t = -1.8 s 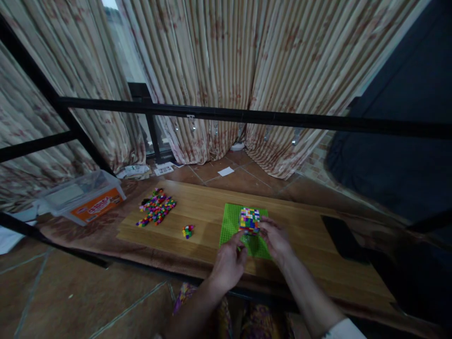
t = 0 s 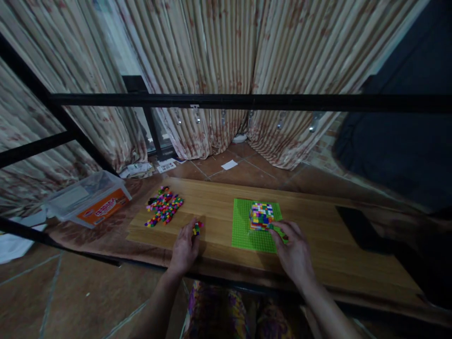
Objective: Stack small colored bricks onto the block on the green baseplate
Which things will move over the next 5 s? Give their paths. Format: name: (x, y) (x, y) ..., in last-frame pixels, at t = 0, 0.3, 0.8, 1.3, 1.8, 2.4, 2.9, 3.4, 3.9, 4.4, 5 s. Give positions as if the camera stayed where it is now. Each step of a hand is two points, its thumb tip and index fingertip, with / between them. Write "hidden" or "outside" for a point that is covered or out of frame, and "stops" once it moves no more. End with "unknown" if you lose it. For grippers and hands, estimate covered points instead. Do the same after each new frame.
small green brick: (270, 227) (269, 216) (268, 223) (266, 221) hidden hidden hidden hidden hidden hidden hidden
left hand: (196, 236)/(197, 220) (197, 235)/(197, 220) (216, 239)/(216, 222) (270, 240)/(266, 218) (273, 241)/(271, 217) (252, 244)/(251, 229) (199, 235)/(194, 228) (197, 234)/(201, 222) (205, 225)/(207, 220) (237, 236)/(234, 231) (207, 228)/(214, 224)
right hand: (272, 230)/(269, 224) (270, 221)/(266, 217) (272, 224)/(269, 215) (270, 217)/(274, 209) (269, 216)/(271, 207) (280, 220)/(284, 213) (262, 257)/(259, 253) (259, 269)/(256, 266) (257, 271)/(254, 267) (238, 242)/(231, 237) (253, 253)/(247, 252)

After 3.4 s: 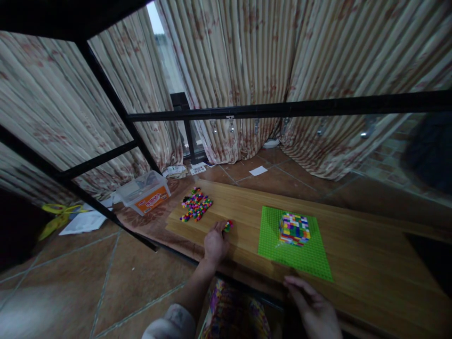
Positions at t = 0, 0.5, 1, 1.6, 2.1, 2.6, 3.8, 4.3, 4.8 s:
small dark brick: hidden hidden hidden hidden (264, 215) (281, 225) (295, 220) (294, 221) (292, 225)
left hand: (224, 234)/(229, 223) (233, 227)/(234, 222) (265, 242)/(262, 238) (234, 230)/(240, 227) (270, 224)/(271, 220) (284, 229)/(285, 225) (291, 232)/(303, 219) (293, 233)/(298, 220) (291, 234)/(295, 223)
right hand: (288, 284)/(285, 280) (286, 285)/(282, 281) (266, 249)/(259, 242) (282, 265)/(275, 263) (302, 292)/(294, 286) (320, 305)/(310, 297) (343, 325)/(329, 316) stops

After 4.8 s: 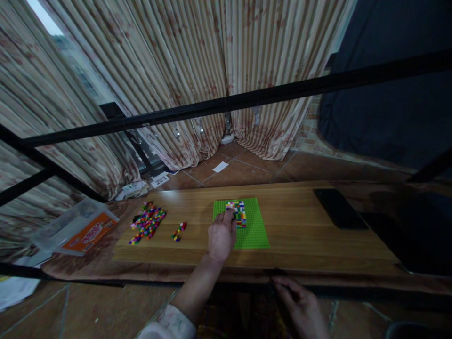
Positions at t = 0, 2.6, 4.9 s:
small red brick: (184, 224) (201, 233) hidden
left hand: (233, 222)/(235, 212) (204, 235)/(207, 232) (191, 246)/(194, 239)

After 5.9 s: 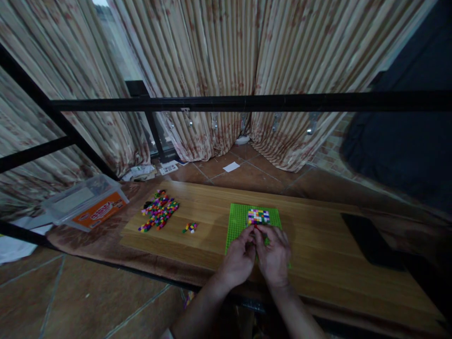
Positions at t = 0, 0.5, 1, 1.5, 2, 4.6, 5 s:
left hand: (254, 247)/(257, 226) (258, 250)/(256, 224) (263, 253)/(258, 226) (258, 250)/(253, 228) (258, 251)/(254, 232) (203, 241)/(203, 233) (182, 236)/(186, 229)
right hand: (257, 231)/(256, 229) (263, 232)/(267, 226) (262, 229)/(268, 219) (258, 233)/(256, 224) (260, 230)/(254, 227) unknown

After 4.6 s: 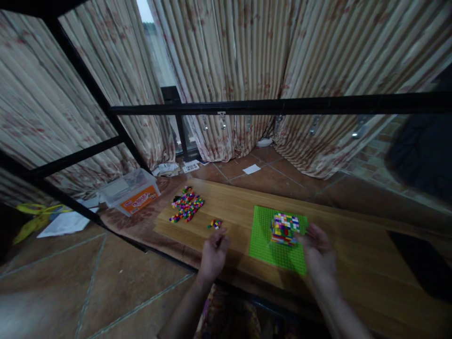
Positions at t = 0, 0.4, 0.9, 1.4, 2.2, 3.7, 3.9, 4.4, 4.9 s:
small green brick: (209, 227) (208, 227) (241, 226) (283, 226) (283, 227) (284, 228) hidden hidden hidden
left hand: (229, 237)/(228, 230) (208, 230)/(211, 225) (237, 234)/(240, 233) (278, 229)/(284, 228) (281, 229)/(283, 232) (281, 234)/(285, 232) (270, 232)/(277, 225) (209, 231)/(212, 227) (216, 225)/(221, 223)

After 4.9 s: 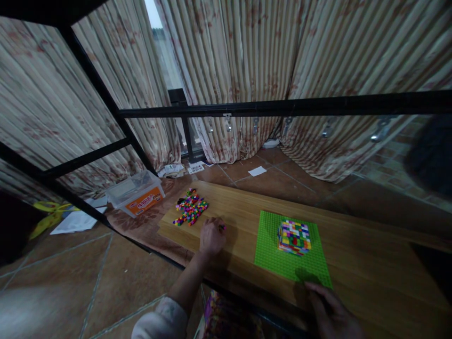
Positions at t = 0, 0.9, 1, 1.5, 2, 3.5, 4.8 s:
left hand: (220, 229)/(225, 228) (282, 243)/(285, 241) (284, 241)/(287, 239) (292, 241)/(295, 241) (290, 242)/(296, 242) (212, 240)/(211, 230) (216, 238)/(221, 226)

